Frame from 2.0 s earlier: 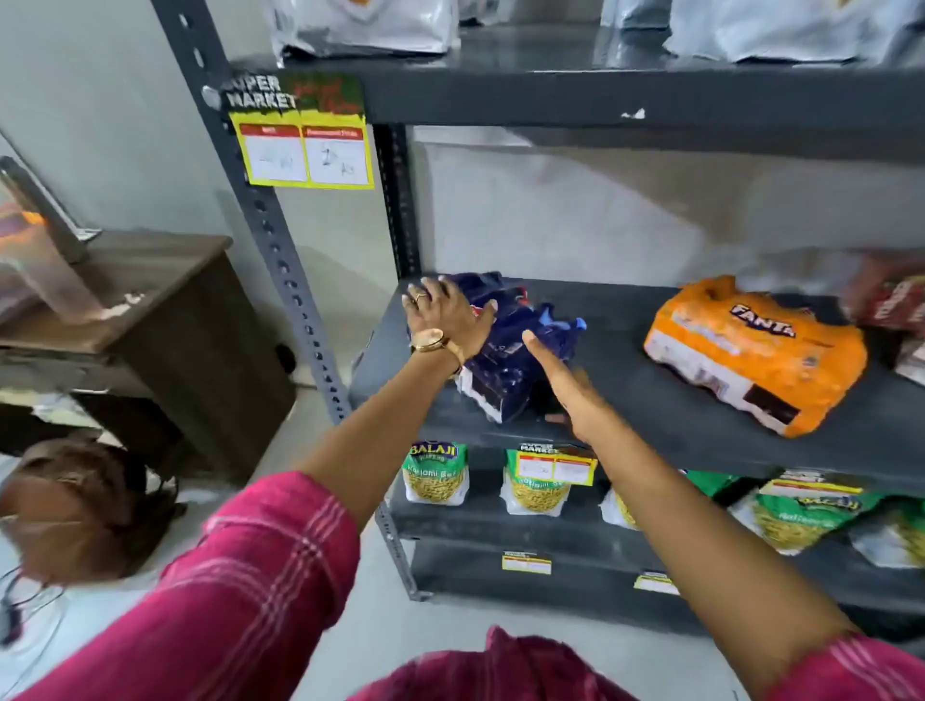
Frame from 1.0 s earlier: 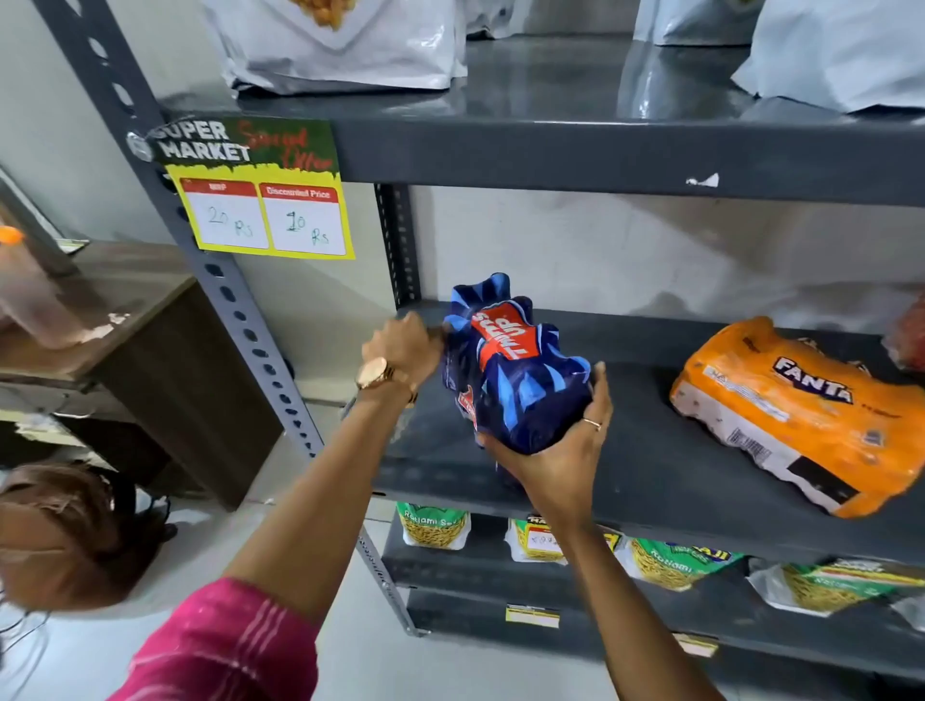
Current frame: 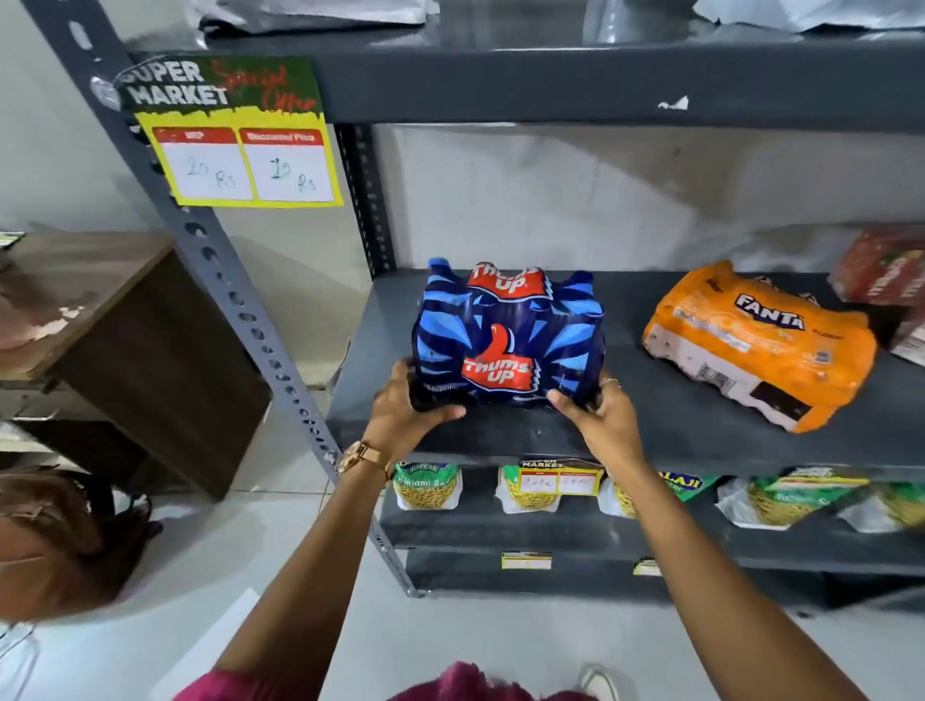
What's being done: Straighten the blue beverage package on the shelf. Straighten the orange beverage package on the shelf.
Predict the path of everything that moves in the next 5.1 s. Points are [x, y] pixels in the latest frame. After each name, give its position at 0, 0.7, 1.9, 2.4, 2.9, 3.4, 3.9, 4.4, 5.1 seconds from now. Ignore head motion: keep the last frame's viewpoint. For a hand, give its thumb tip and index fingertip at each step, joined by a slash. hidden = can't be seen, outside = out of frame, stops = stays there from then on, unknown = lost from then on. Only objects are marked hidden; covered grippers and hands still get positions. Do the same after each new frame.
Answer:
blue Thums Up bottle pack: [507, 337] [476, 374] [453, 374] stops
orange Fanta bottle pack: [759, 345] [759, 345] [760, 343] [749, 324] [761, 335] [762, 339] [737, 341] [714, 391] [699, 386]
left hand: [467, 415]/[424, 367] [410, 447]/[382, 417] [772, 311]/[715, 289] [746, 268]/[697, 291] [796, 237]/[749, 298] [862, 339]/[833, 254] [789, 417]/[701, 357] [725, 457]/[658, 403] [753, 461]/[665, 386]
right hand: [547, 392]/[565, 369] [527, 453]/[551, 415] [849, 336]/[807, 364] [842, 351]/[844, 318] [862, 392]/[867, 310] [843, 378]/[882, 355] [843, 387]/[843, 367] [824, 470]/[838, 415] [838, 471]/[836, 414]

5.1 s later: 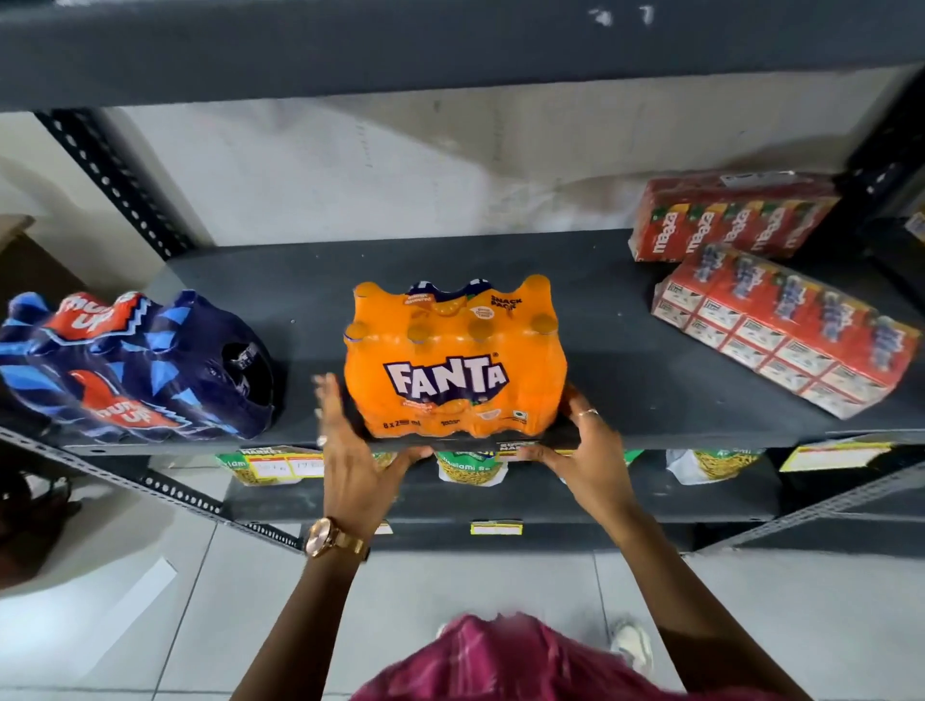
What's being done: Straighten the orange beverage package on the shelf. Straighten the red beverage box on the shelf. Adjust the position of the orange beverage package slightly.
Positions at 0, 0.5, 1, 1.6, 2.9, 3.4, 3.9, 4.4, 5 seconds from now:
red Maaza juice carton pack: [785, 328] [780, 328] [765, 318] [755, 336] [755, 372] [749, 380] [736, 386] [738, 385] [812, 373]
left hand: [432, 442]/[337, 373] [770, 307]/[724, 262] [751, 247]/[694, 260] [772, 248]/[749, 269] [750, 448]/[713, 408] [737, 437]/[706, 412] [719, 449]/[695, 423] [717, 440]/[692, 416] [512, 473]/[421, 424]
right hand: [514, 448]/[542, 387] [895, 348]/[913, 375] [878, 339]/[901, 317] [809, 393]/[866, 348] outside [918, 443]/outside [914, 442]/[923, 417] [905, 437]/outside [632, 498]/[644, 431]

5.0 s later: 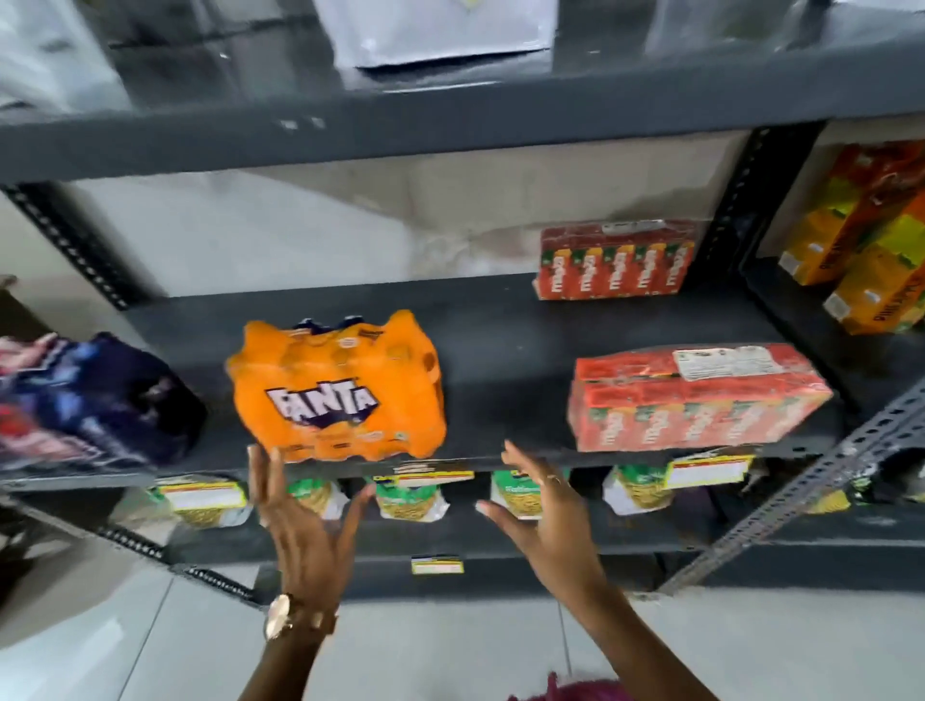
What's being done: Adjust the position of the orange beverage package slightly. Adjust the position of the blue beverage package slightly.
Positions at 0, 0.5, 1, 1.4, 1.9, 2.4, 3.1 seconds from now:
blue Thums Up bottle pack: [90, 405] [90, 405] [90, 405] [90, 405] [90, 405] [91, 400] [108, 402]
orange Fanta bottle pack: [340, 387] [345, 389] [355, 389] stops
left hand: [370, 487]/[279, 442] [299, 465]/[274, 438] [305, 458]/[287, 451] [306, 463]/[294, 448] [45, 510]/outside [39, 478]/[13, 442] [42, 475]/[30, 441]
right hand: [475, 507]/[500, 447] [395, 458]/[436, 431] [418, 465]/[446, 432] [424, 463]/[455, 434] [121, 546]/[179, 484] [143, 473]/[172, 443] [148, 478]/[176, 444]

